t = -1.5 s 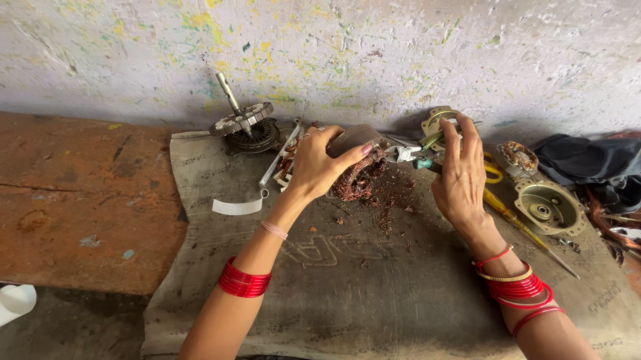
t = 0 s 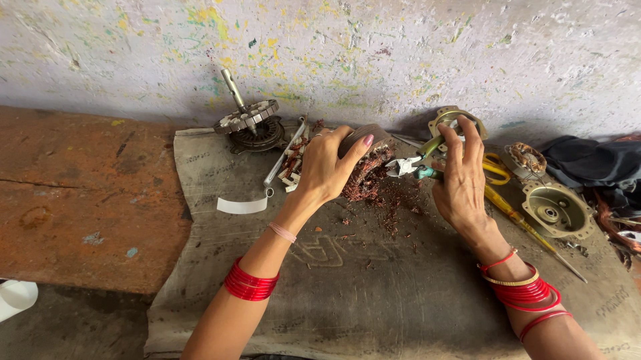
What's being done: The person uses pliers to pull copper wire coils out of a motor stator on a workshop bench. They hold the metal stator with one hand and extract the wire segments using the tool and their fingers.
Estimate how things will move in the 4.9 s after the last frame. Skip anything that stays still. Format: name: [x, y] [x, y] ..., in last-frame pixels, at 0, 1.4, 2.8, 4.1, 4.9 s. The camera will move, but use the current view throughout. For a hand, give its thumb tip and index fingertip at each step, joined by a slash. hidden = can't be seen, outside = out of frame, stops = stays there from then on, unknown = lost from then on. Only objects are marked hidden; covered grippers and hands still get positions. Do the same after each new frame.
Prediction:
green-handled cutting pliers: [423, 163] [427, 160] [445, 148] [464, 145] [412, 193]
left hand: [368, 141]/[353, 158] [367, 138]/[346, 142] [367, 143]/[356, 153] [355, 132]/[348, 157] [352, 135]/[344, 162]
right hand: [449, 178]/[442, 126] [450, 176]/[448, 125] [438, 152]/[446, 140] [441, 151]/[436, 154] [428, 222]/[417, 218]

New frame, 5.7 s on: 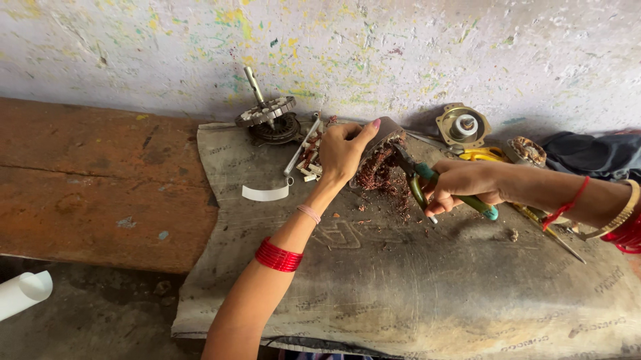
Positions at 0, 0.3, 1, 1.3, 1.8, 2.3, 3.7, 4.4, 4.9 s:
green-handled cutting pliers: [421, 177] [419, 178] [417, 181] [415, 183] [417, 183] [443, 182] [425, 182] [415, 176] [414, 180]
right hand: [441, 207]/[425, 188] [441, 211]/[419, 205] [437, 214]/[408, 206] [408, 214]/[408, 204] [412, 194]/[419, 191] [444, 185]/[458, 176] [437, 198]/[416, 204] [427, 188]/[409, 200] [418, 196]/[412, 206]

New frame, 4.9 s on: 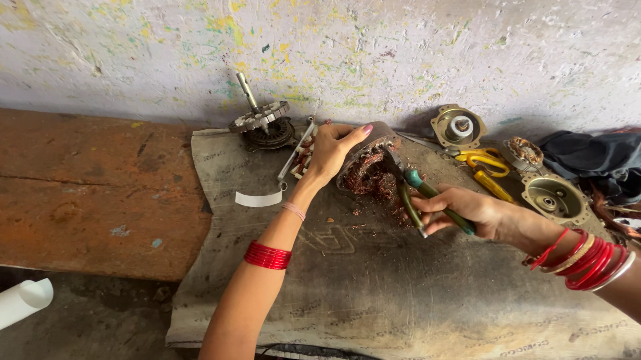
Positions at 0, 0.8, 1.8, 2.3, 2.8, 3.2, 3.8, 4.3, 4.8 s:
green-handled cutting pliers: [409, 182] [403, 179] [426, 176] [403, 190] [397, 192] [394, 187] [402, 188] [397, 187] [383, 199]
left hand: [367, 130]/[358, 152] [360, 125]/[359, 142] [350, 114]/[353, 132] [366, 122]/[357, 148] [368, 123]/[361, 148] [368, 125]/[365, 143] [370, 124]/[364, 144] [363, 125]/[367, 132] [363, 125]/[364, 137]
right hand: [413, 198]/[408, 209] [408, 213]/[411, 206] [426, 196]/[441, 204] [411, 202]/[402, 209] [403, 204]/[392, 214] [406, 220]/[382, 213] [418, 215]/[411, 195] [416, 228]/[400, 211] [412, 237]/[371, 218]

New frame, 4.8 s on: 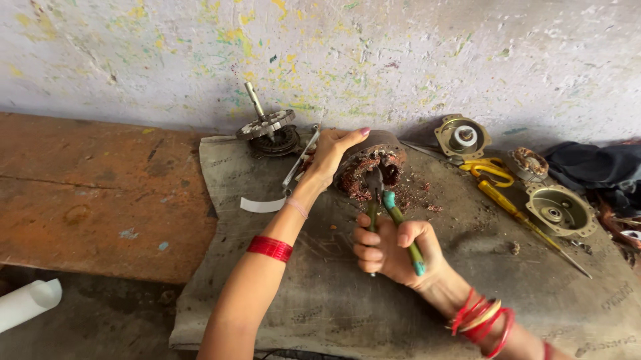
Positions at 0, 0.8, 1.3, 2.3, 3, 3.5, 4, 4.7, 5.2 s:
green-handled cutting pliers: [383, 204] [374, 207] [411, 203] [407, 194] [382, 197] [379, 201] [394, 202] stops
left hand: [366, 132]/[367, 144] [353, 131]/[358, 128] [363, 133]/[366, 137] [372, 131]/[358, 158] [365, 132]/[367, 134] [368, 135]/[368, 141] stops
right hand: [411, 241]/[371, 223] [381, 232]/[347, 224] [424, 236]/[413, 224] [413, 229]/[404, 225] [384, 239]/[364, 217] [373, 235]/[354, 212] [403, 237]/[377, 224] [400, 237]/[380, 228] [401, 235]/[380, 221]

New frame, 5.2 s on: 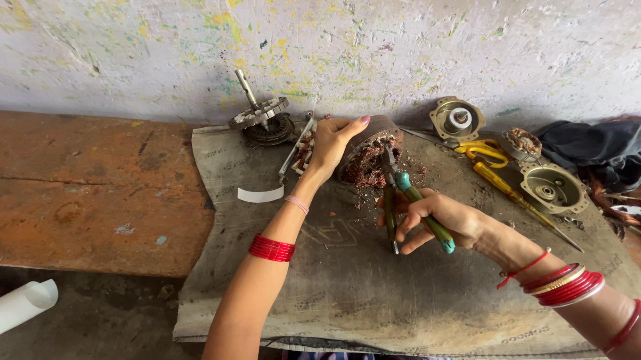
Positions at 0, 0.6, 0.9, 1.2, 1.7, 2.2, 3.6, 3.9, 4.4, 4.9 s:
green-handled cutting pliers: [398, 186] [396, 188] [397, 189] [400, 189] [380, 189] [380, 191] [486, 84] [486, 92] [441, 95] [384, 113]
left hand: [364, 121]/[367, 130] [364, 121]/[367, 132] [365, 119]/[364, 137] [365, 118]/[365, 132] [371, 116]/[360, 141] [379, 118]/[373, 129] [365, 121]/[365, 135] [364, 121]/[368, 129] [365, 119]/[369, 127] [360, 121]/[365, 137]
right hand: [404, 223]/[381, 209] [406, 225]/[384, 208] [396, 207]/[384, 211] [385, 208]/[385, 217] [371, 225]/[363, 210] [379, 220]/[364, 205] [440, 88]/[433, 89] [441, 89]/[432, 88] [406, 103]/[404, 97] [376, 134]/[378, 129]

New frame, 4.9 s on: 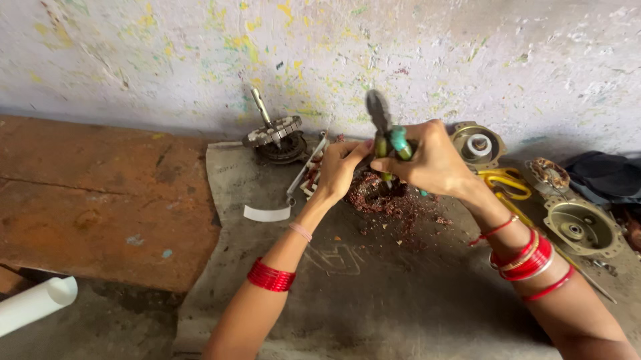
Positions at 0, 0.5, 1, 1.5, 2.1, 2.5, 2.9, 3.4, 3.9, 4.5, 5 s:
green-handled cutting pliers: [391, 141] [450, 119] [440, 127] [422, 129] [479, 109] [481, 107] [460, 123] [419, 132] [435, 131] [460, 122] [425, 134]
left hand: [369, 144]/[375, 160] [369, 150]/[375, 147] [368, 152]/[373, 156] [371, 154]/[372, 156] [370, 152]/[373, 158] [369, 149]/[368, 166] [371, 147]/[373, 165] [368, 147]/[375, 160] [367, 150]/[372, 163] [369, 150]/[373, 162] [370, 146]/[378, 157]
right hand: [381, 161]/[384, 157] [406, 134]/[407, 124] [397, 132]/[402, 127] [393, 143]/[396, 140] [417, 114]/[421, 114] [419, 117]/[422, 116] [407, 136]/[413, 128] [392, 151]/[396, 148] [398, 142]/[403, 137] [410, 127]/[418, 123] [392, 147]/[398, 142]

